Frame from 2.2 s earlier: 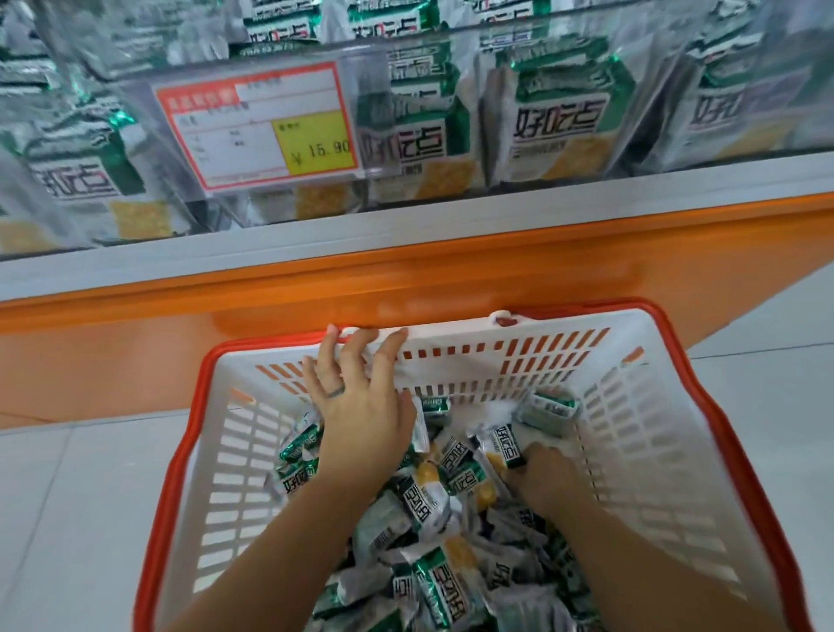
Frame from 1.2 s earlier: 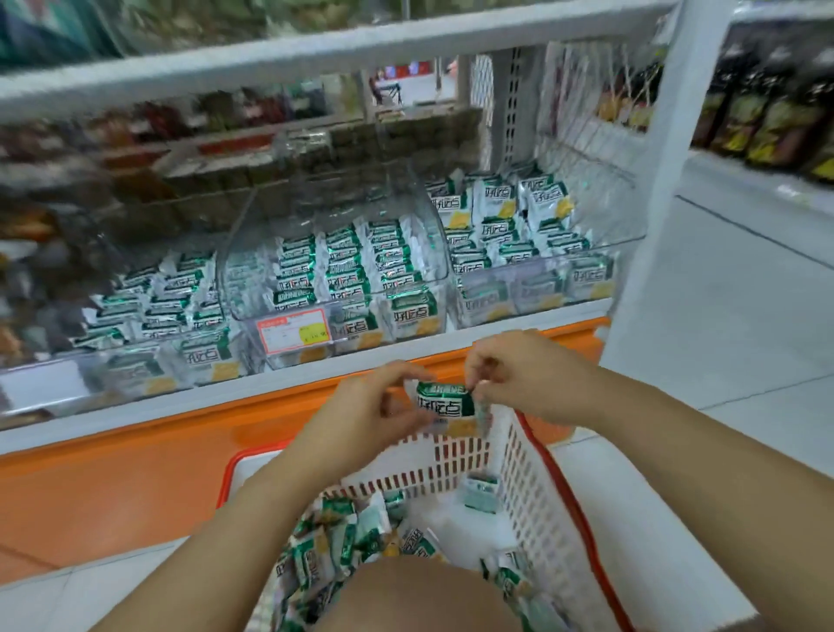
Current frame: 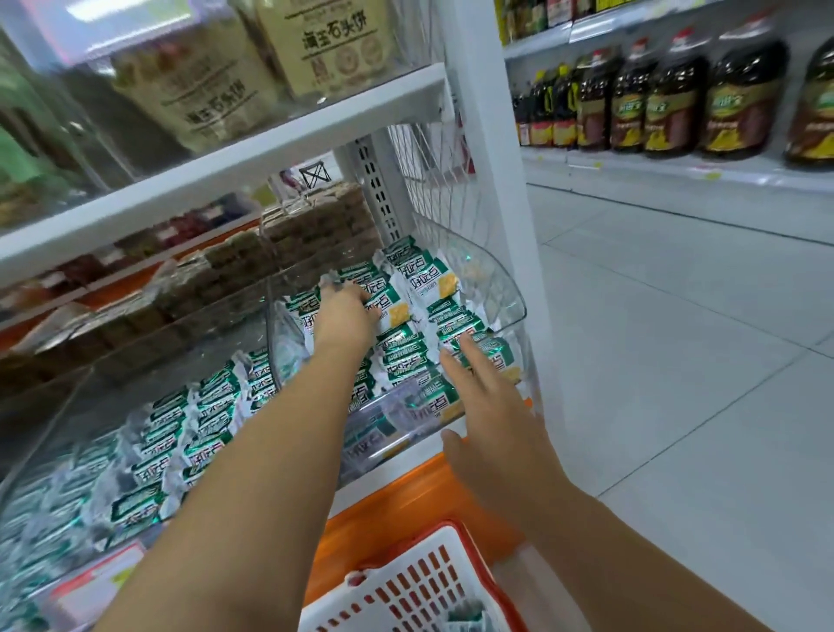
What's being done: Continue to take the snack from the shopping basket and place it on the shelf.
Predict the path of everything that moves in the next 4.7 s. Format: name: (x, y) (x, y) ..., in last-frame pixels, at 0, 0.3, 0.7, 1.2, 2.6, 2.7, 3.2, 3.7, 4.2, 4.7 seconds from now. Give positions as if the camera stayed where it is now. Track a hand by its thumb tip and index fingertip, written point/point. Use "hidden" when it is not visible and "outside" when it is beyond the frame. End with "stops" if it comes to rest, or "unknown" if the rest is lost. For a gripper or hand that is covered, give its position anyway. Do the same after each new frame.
green and white snack packet: (382, 302) (379, 304) (366, 309) (366, 309) (366, 309) (366, 309) (366, 309) hidden hidden hidden
green and white snack packet: (465, 618) (465, 618) (465, 618) outside (240, 528) (270, 498) (379, 348) (375, 289) (366, 307) (384, 299)
left hand: (376, 310)/(362, 299) (371, 313)/(361, 288) (252, 589)/(274, 565) outside/(269, 630) (160, 552)/(177, 524) (195, 525)/(196, 485) (275, 433)/(270, 395) (285, 436)/(288, 396) (289, 436)/(293, 398) (218, 617)/(235, 598)
right hand: (444, 409)/(434, 331) (435, 421)/(421, 349) (395, 592)/(388, 584) outside/(451, 624) (234, 608)/outside (228, 547)/(184, 525) (344, 377)/(365, 333) (329, 331)/(318, 313) (351, 340)/(327, 305) outside/(332, 619)

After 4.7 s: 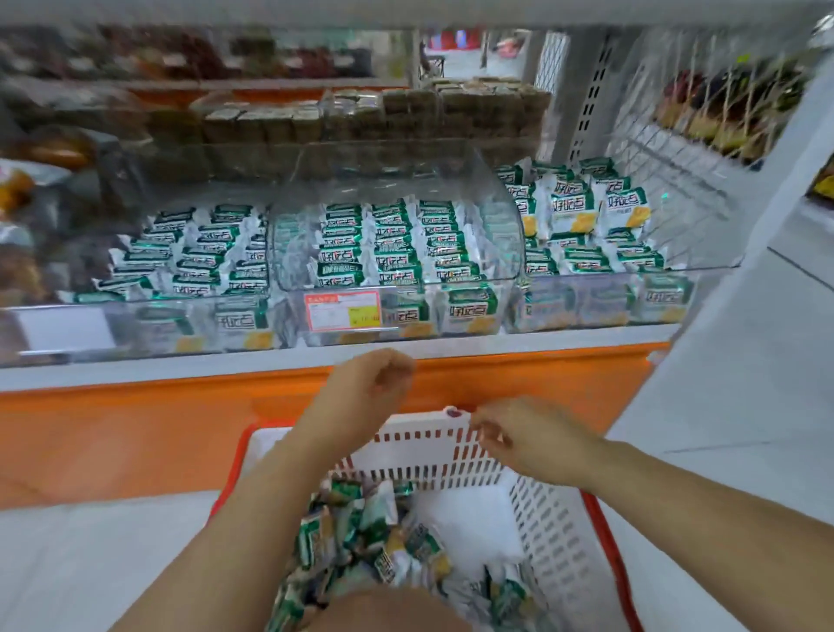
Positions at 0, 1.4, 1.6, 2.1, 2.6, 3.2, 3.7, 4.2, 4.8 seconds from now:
green and white snack packet: hidden (434, 458) (427, 359) (413, 213) (425, 193) (436, 189) stops
left hand: (409, 376)/(424, 370) (383, 454)/(390, 429) (418, 387)/(398, 383) (415, 204)/(390, 199) (431, 190)/(408, 195) (445, 191)/(423, 162) (345, 446)/(356, 424) (328, 485)/(326, 430) (354, 529)/(356, 523)
right hand: (477, 431)/(464, 423) (433, 438)/(438, 435) (446, 347)/(458, 352) (503, 195)/(494, 179) (502, 193)/(489, 179) (515, 214)/(512, 214) (448, 504)/(448, 515) (390, 568)/(389, 552) (415, 535)/(400, 530)

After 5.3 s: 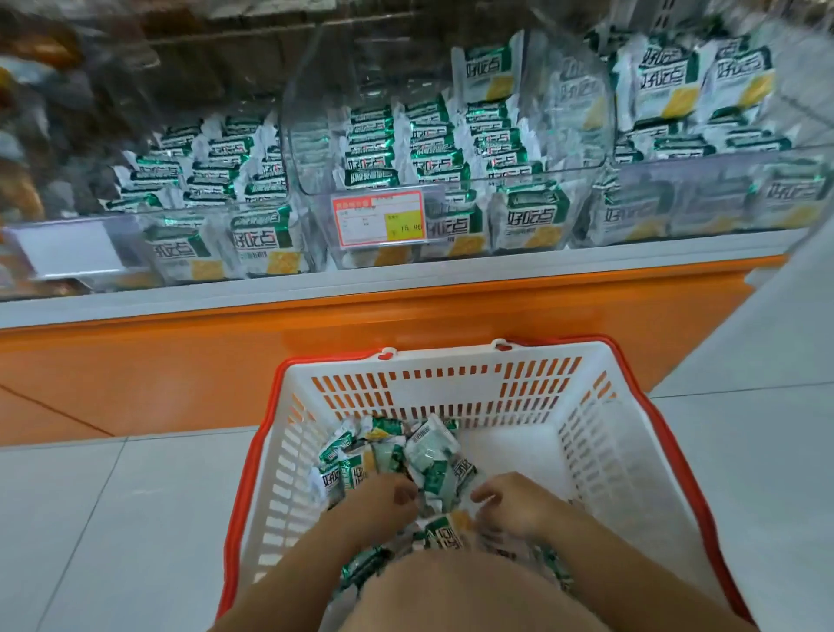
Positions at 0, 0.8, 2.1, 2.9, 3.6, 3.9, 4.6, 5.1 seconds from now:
green and white snack packet: hidden (455, 365) (419, 87) (426, 70) (430, 82) stops
green and white snack packet: hidden hidden hidden hidden hidden hidden (426, 451) (339, 302)
left hand: (422, 500)/(419, 497) (446, 388)/(438, 346) (425, 83)/(407, 58) (434, 115)/(448, 88) (354, 393)/(371, 379) (397, 488)/(403, 461) (392, 451)/(405, 451) (312, 318)/(334, 317)
right hand: (475, 513)/(471, 491) (457, 370)/(468, 352) (587, 176)/(596, 97) (588, 180)/(600, 91) (456, 464)/(451, 449) (426, 502)/(422, 481) (436, 460)/(449, 437) (321, 350)/(349, 278)

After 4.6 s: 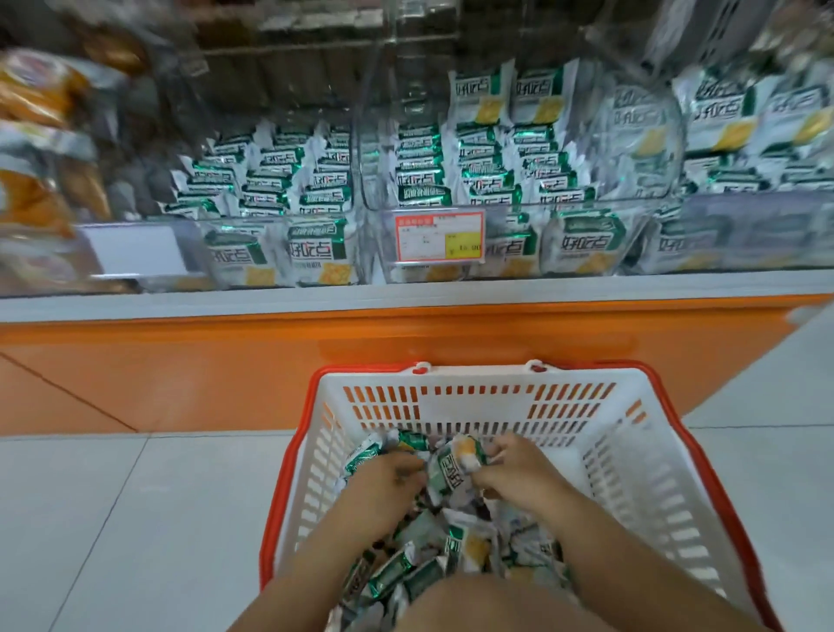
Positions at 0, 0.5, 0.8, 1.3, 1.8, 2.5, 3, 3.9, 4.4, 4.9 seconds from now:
green and white snack packet: (456, 466) (400, 315) (333, 209) (425, 83) (411, 102) (413, 92) (413, 92) (413, 92) (413, 92) hidden
green and white snack packet: hidden hidden hidden hidden hidden (443, 503) (471, 517) (525, 115) (520, 73) (415, 70)
left hand: (424, 465)/(435, 465) (377, 331)/(391, 330) (325, 217)/(312, 168) (373, 84)/(369, 56) (372, 94)/(371, 65) (353, 354)/(371, 345) (393, 489)/(399, 452) (480, 112)/(494, 137) (495, 110)/(479, 93) (344, 134)/(342, 94)
right hand: (467, 476)/(480, 454) (386, 364)/(411, 292) (315, 203)/(313, 129) (424, 76)/(434, 48) (426, 86)/(420, 65) (413, 329)/(400, 329) (488, 522)/(466, 499) (493, 178)/(486, 118) (518, 135)/(541, 68) (423, 79)/(433, 54)

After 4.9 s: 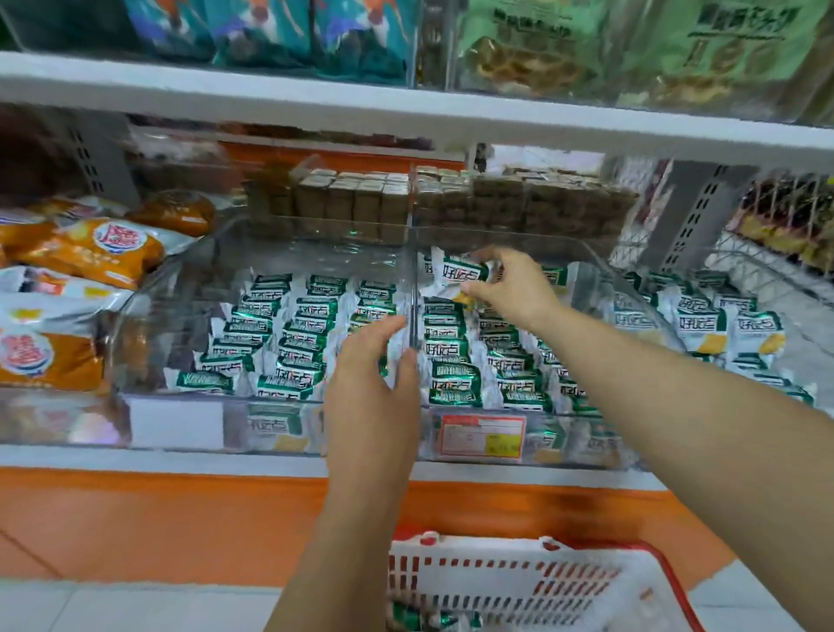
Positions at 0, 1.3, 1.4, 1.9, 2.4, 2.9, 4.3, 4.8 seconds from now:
green and white snack packet: outside outside outside outside (497, 591) (658, 527) (493, 287) (497, 285)
left hand: (407, 344)/(407, 309) (364, 601)/(384, 584) (348, 627)/(367, 618) outside/(353, 621) (425, 581)/(443, 565) (649, 506)/(629, 456) (430, 372)/(440, 337) (399, 357)/(420, 341)
right hand: (460, 278)/(468, 256) (476, 614)/(455, 599) outside/(468, 631) outside (515, 588)/(501, 582) (698, 469)/(736, 533) (500, 283)/(496, 266) (516, 340)/(499, 308)

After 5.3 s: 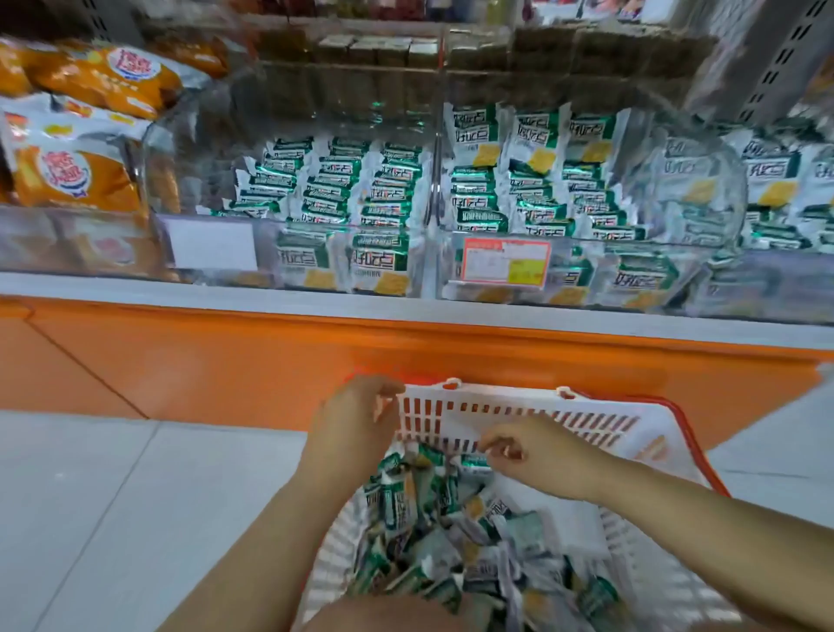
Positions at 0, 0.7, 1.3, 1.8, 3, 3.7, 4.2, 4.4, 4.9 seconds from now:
green and white snack packet: (397, 502) (394, 479) (486, 405) (622, 172) (593, 145) stops
green and white snack packet: hidden hidden hidden hidden hidden (387, 495) (372, 493) (371, 496) (395, 460)
left hand: (395, 398)/(404, 383) (374, 463)/(393, 453) (501, 396)/(481, 378) (648, 164)/(653, 123) (585, 142)/(600, 114) (358, 421)/(372, 401) (346, 444)/(366, 428) (346, 444)/(365, 430) (355, 445)/(376, 425)
right hand: (484, 450)/(468, 438) (412, 520)/(391, 489) (484, 409)/(508, 369) (750, 156)/(757, 128) (756, 196)/(739, 168) (489, 423)/(494, 437) (382, 504)/(357, 469) (382, 500)/(357, 475) (387, 444)/(395, 437)

